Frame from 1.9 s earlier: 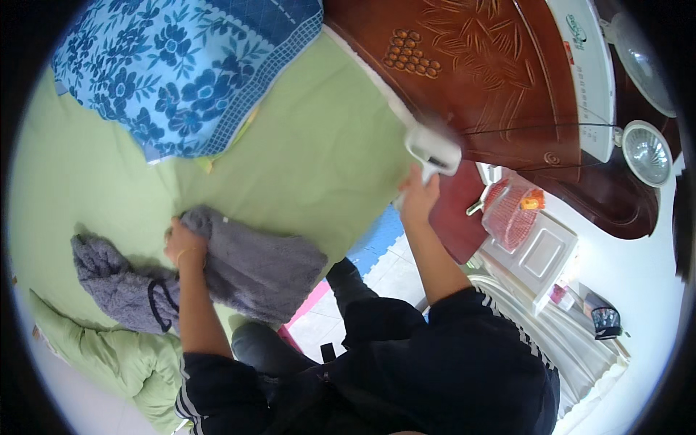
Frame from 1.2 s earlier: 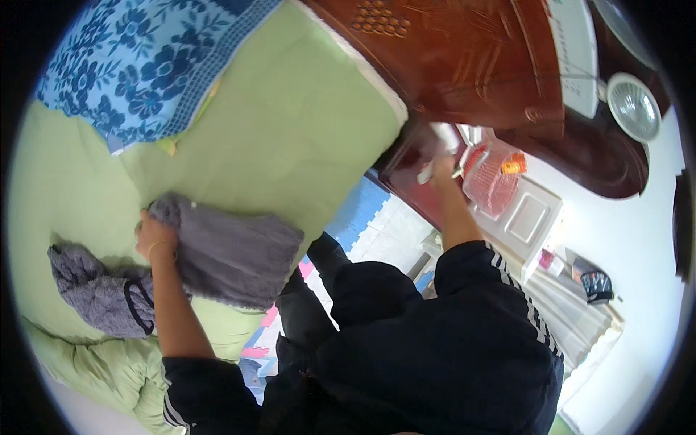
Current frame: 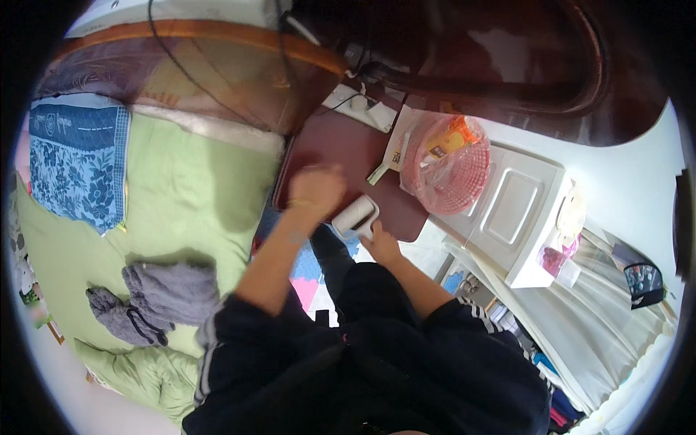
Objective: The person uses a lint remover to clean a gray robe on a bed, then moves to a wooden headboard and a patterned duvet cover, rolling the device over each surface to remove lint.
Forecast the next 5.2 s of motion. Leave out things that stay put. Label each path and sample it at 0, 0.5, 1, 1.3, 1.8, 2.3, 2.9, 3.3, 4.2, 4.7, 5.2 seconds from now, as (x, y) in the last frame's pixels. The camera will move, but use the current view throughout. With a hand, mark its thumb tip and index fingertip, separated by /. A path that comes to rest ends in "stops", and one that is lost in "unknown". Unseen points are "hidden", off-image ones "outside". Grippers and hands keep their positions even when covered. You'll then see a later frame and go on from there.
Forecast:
white lint roller: (357, 221) (382, 226) (364, 199) (343, 152) (335, 99) (351, 97) (389, 105) (367, 223) (393, 195) (419, 217) (399, 223)
white power strip: (360, 108) (360, 108) (365, 114) (380, 124) (386, 137) (387, 139) (376, 138) (362, 131) (354, 127) stops
small white and green stick-shaped item: (377, 174) hidden hidden hidden hidden hidden hidden hidden hidden (395, 176) (317, 187)
left hand: (335, 184)/(330, 174) (366, 150)/(363, 138) (357, 118)/(376, 102) (357, 133)/(371, 105) (357, 146)/(374, 112) (351, 150)/(368, 113) (347, 146)/(361, 115) (343, 142)/(358, 115) (415, 160)/(401, 157) (413, 165)/(402, 163) (333, 158)/(331, 171)
right hand: (362, 238)/(376, 229) (390, 244)/(397, 231) (369, 228)/(376, 211) (340, 174)/(349, 159) (342, 117)/(349, 104) (334, 135)/(342, 121) (378, 123)/(389, 118) (363, 244)/(372, 234) (387, 205)/(399, 199) (404, 232)/(414, 228) (395, 245)/(404, 236)

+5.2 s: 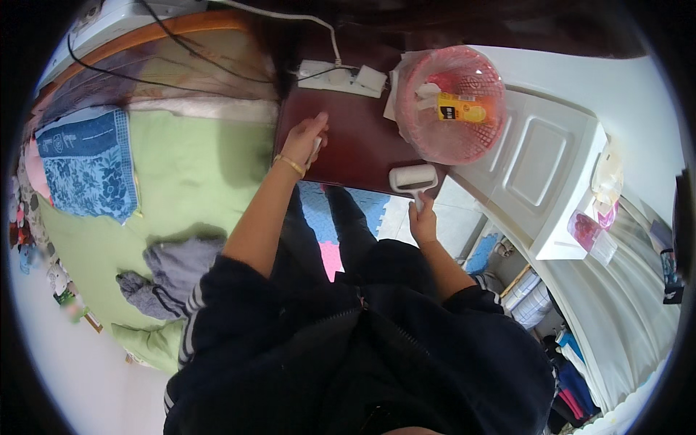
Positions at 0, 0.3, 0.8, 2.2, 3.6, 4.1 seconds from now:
white lint roller: (414, 181) (319, 154) (378, 181) (351, 153) stops
small white and green stick-shaped item: (315, 149) (272, 179) (252, 193) (159, 152) (223, 98) (230, 107)
light green bed sheet: (169, 212) (169, 212) (169, 212) (159, 220) (168, 199) (188, 189)
left hand: (324, 116)/(327, 131) (269, 148)/(279, 158) (237, 167)/(254, 170) (169, 149)/(166, 145) (195, 102)/(201, 93) (201, 104)/(208, 94)
right hand: (412, 204)/(422, 195) (339, 178)/(335, 168) (404, 195)/(390, 186) (247, 158)/(242, 131) (259, 146)/(256, 119) (239, 124)/(272, 92)

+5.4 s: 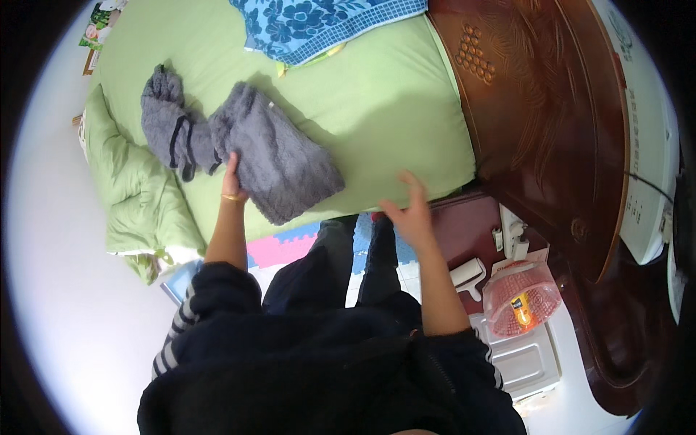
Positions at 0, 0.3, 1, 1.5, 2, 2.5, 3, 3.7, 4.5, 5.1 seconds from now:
white lint roller: (469, 277) (469, 277) (469, 277) (469, 277) (469, 277) (463, 274) (449, 266) hidden hidden hidden
folded gray fleece garment: (274, 154) (294, 120) (467, 169) (467, 169) (467, 169) (467, 169) (467, 169) hidden hidden hidden
gray fleece robe with black trim: (176, 128) (176, 128) (172, 125) (300, 172) (418, 89) stops
left hand: (238, 154)/(251, 149) (260, 131)/(279, 124) (200, 141)/(182, 130) (323, 273)/(335, 259) (406, 250)/(421, 211) (369, 274)/(378, 254) (365, 288)/(372, 267) (265, 228)/(261, 222) (265, 192)/(263, 189) (273, 202)/(273, 200)
right hand: (384, 204)/(404, 172) (353, 178)/(371, 141) (421, 188)/(444, 163) (336, 159)/(327, 158) (513, 225)/(510, 219) (460, 292)/(480, 283) (435, 276)/(444, 275) unknown

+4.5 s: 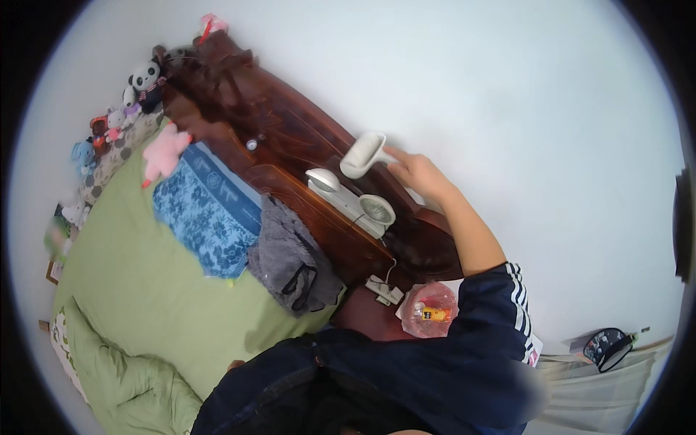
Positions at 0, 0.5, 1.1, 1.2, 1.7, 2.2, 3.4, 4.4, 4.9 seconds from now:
white lint roller: (365, 156) (247, 65) (325, 112) (351, 132) (435, 215) (438, 214) (468, 280) (233, 97) (214, 26)
left hand: (248, 359)/(246, 360) (256, 365)/(255, 367) (250, 353)/(248, 352) (254, 349)/(252, 348) (273, 353)/(269, 353) (275, 341)/(271, 339) (277, 335)/(273, 330) (240, 129)/(220, 112) (229, 40)/(214, 31)
right hand: (393, 168)/(389, 151) (271, 64)/(273, 56) (356, 118)/(355, 107) (378, 142)/(377, 129) (447, 217)/(443, 202) (444, 208)/(446, 204) (459, 293)/(451, 292) (378, 181)/(384, 157) (375, 184)/(382, 159)

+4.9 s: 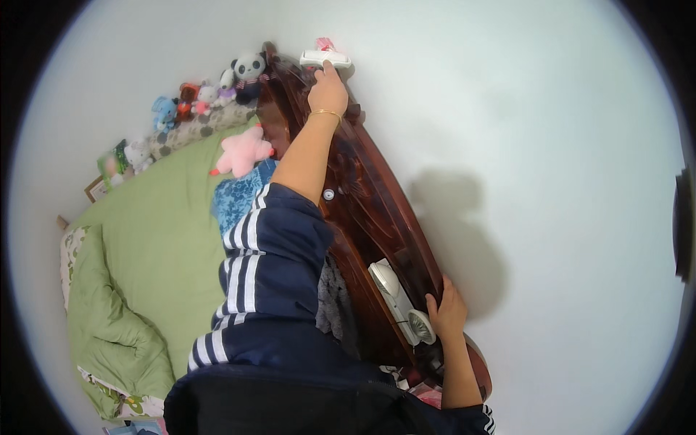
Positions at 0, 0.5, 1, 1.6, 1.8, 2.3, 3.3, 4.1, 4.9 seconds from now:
white lint roller: (325, 60) (338, 93) (338, 69) (301, 84) (331, 77) (356, 93) (355, 80) (368, 146) (370, 164)
left hand: (337, 80)/(324, 64) (334, 103)/(327, 98) (337, 77)/(331, 74) (282, 94)/(282, 90) (313, 77)/(316, 68) (373, 82)/(360, 65) (365, 76)/(355, 69) (401, 171)/(395, 169) (392, 195)/(382, 185)

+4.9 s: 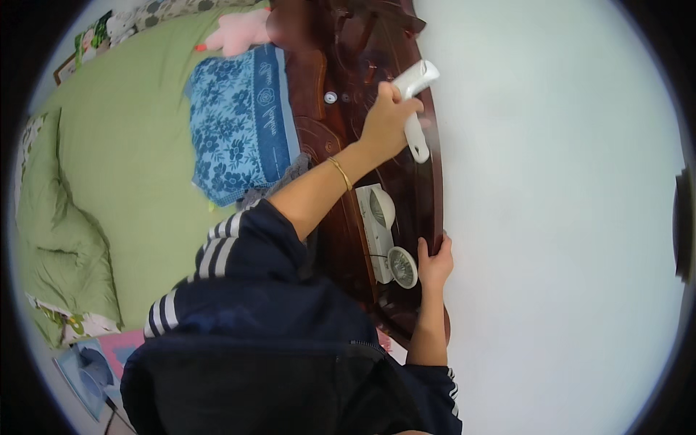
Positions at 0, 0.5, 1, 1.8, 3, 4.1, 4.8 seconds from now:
white lint roller: (414, 85) (403, 94) (401, 89) (316, 89) (334, 236) (284, 265) (194, 401)
left hand: (424, 126)/(419, 112) (404, 122)/(395, 108) (401, 105)/(396, 80) (331, 102)/(329, 101) (326, 257)/(322, 234) (284, 290)/(286, 274) (207, 406)/(195, 396)
right hand: (423, 239)/(440, 232) (423, 238)/(441, 232) (424, 241)/(443, 231) (425, 237)/(445, 231) (424, 241)/(442, 236) (436, 228)/(455, 221) (201, 417)/(185, 402)

